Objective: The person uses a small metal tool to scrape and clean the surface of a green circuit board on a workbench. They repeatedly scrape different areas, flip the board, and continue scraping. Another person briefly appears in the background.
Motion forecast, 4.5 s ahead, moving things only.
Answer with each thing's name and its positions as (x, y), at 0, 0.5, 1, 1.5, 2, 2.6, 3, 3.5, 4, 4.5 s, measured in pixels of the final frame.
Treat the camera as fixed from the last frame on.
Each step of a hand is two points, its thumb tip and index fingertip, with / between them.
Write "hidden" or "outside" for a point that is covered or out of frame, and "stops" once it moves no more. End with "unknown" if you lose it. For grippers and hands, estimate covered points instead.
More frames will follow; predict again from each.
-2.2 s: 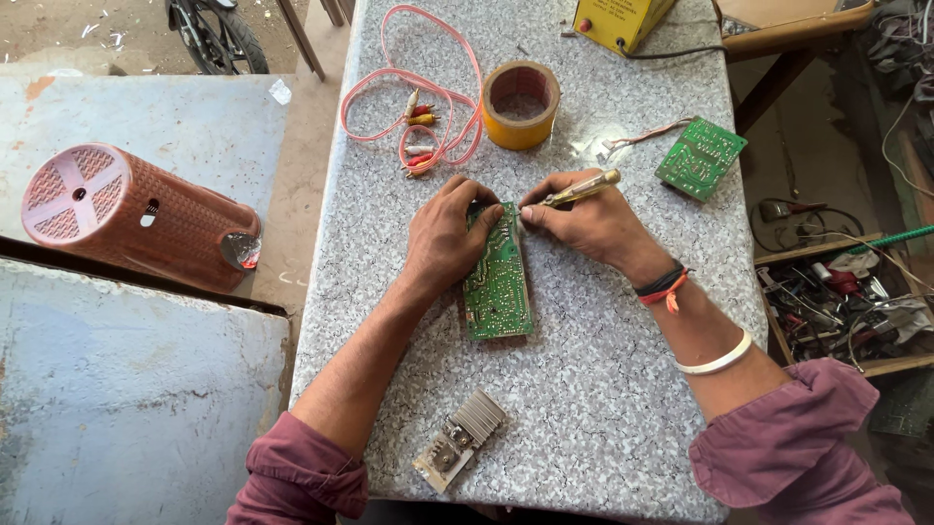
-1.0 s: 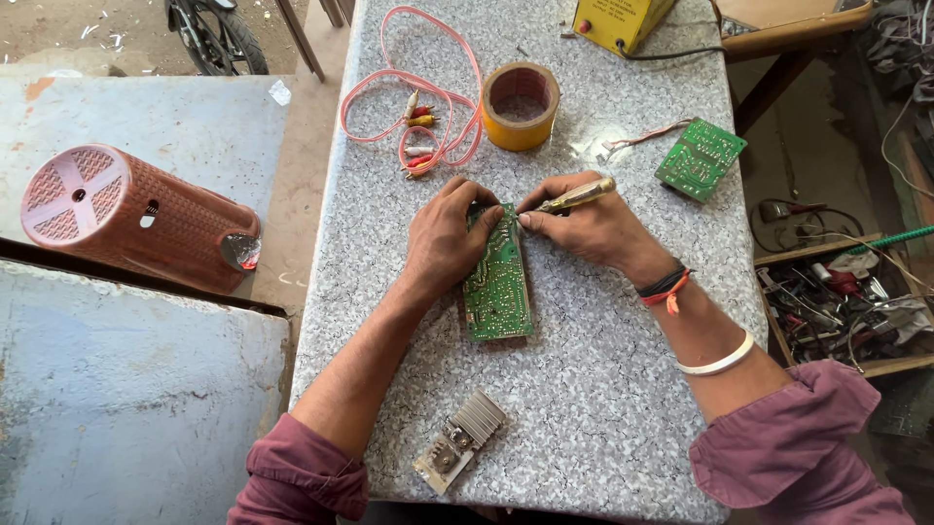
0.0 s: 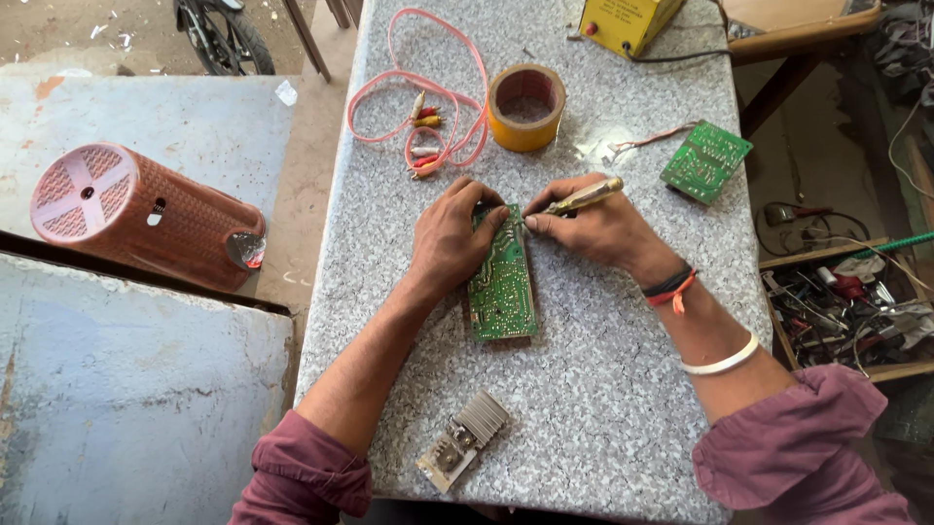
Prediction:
long green circuit board: (501, 274) (501, 273) (502, 274) (501, 275) (502, 273) (504, 273) (503, 273) (501, 272) (520, 252) (524, 256)
left hand: (505, 211)/(494, 206) (505, 211)/(495, 205) (505, 213)/(495, 207) (505, 214)/(494, 208) (506, 213)/(496, 207) (507, 213)/(497, 207) (507, 212)/(497, 206) (505, 213)/(495, 207) (505, 191)/(488, 186) (505, 194)/(490, 192)
right hand: (530, 225)/(526, 217) (531, 230)/(525, 222) (532, 230)/(526, 222) (531, 232)/(524, 225) (533, 228)/(528, 220) (536, 225)/(529, 218) (534, 229)/(529, 220) (532, 227)/(529, 220) (527, 197)/(525, 212) (525, 209)/(518, 208)

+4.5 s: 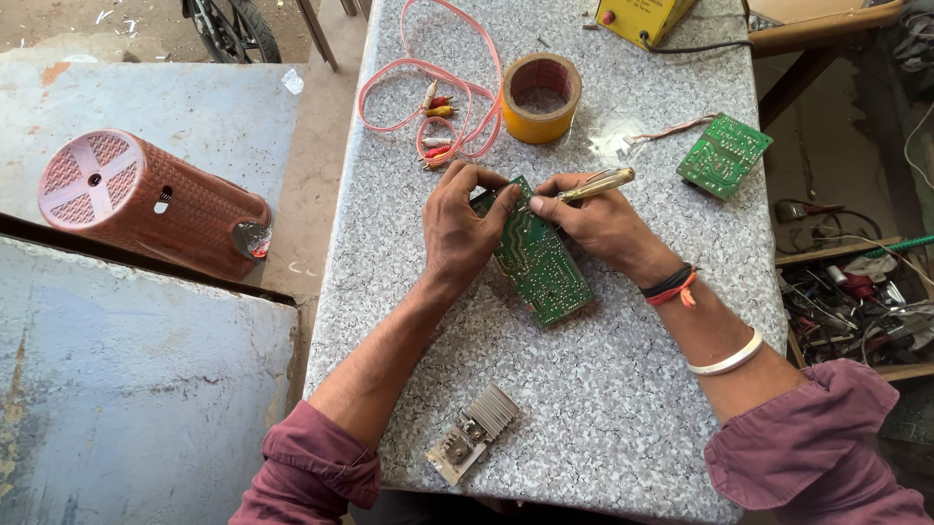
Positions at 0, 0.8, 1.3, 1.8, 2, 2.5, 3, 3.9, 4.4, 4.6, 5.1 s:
long green circuit board: (534, 254) (522, 257) (505, 277) (506, 279) (508, 278) (508, 277) (509, 279) (539, 186) (558, 203) (566, 203) (565, 206)
small screwdriver with yellowish handle: (584, 190) (595, 186) (597, 194) (596, 195) (596, 194) (599, 192) (598, 197) (622, 156) (631, 164) stops
left hand: (516, 190)/(501, 188) (519, 207)/(499, 183) (518, 231)/(530, 210) (520, 230)/(533, 213) (521, 230)/(532, 212) (522, 228)/(533, 211) (524, 228)/(534, 210) (490, 173)/(476, 163) (521, 188)/(517, 193) (520, 191)/(526, 190) (529, 196)/(522, 207)
right hand: (536, 205)/(528, 205) (558, 176)/(542, 213) (563, 210)/(549, 217) (560, 208)/(548, 218) (562, 207)/(549, 217) (561, 207)/(549, 218) (561, 209)/(551, 221) (571, 177)/(575, 157) (577, 171)/(586, 137) (584, 167)/(592, 131) (579, 174)/(586, 138)

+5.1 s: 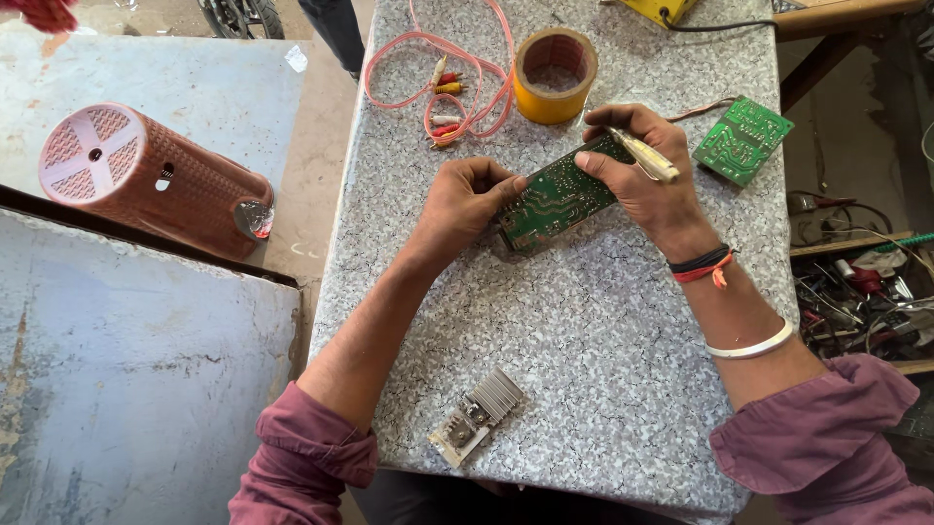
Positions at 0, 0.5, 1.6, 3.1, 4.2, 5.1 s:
long green circuit board: (563, 194) (565, 198) (556, 206) (565, 213) (564, 185) (583, 190)
small screwdriver with yellowish handle: (639, 152) (638, 149) (593, 190) (614, 175) (588, 209) (593, 213)
left hand: (526, 183)/(519, 194) (503, 199)/(524, 187) (511, 187)/(522, 191) (520, 193)/(524, 186) (529, 183)/(523, 192) (536, 192)/(527, 197)
right hand: (579, 161)/(586, 123) (581, 165)/(586, 129) (549, 191)/(540, 190) (579, 160)/(576, 140) (562, 198)/(563, 178) (567, 202)/(569, 182)

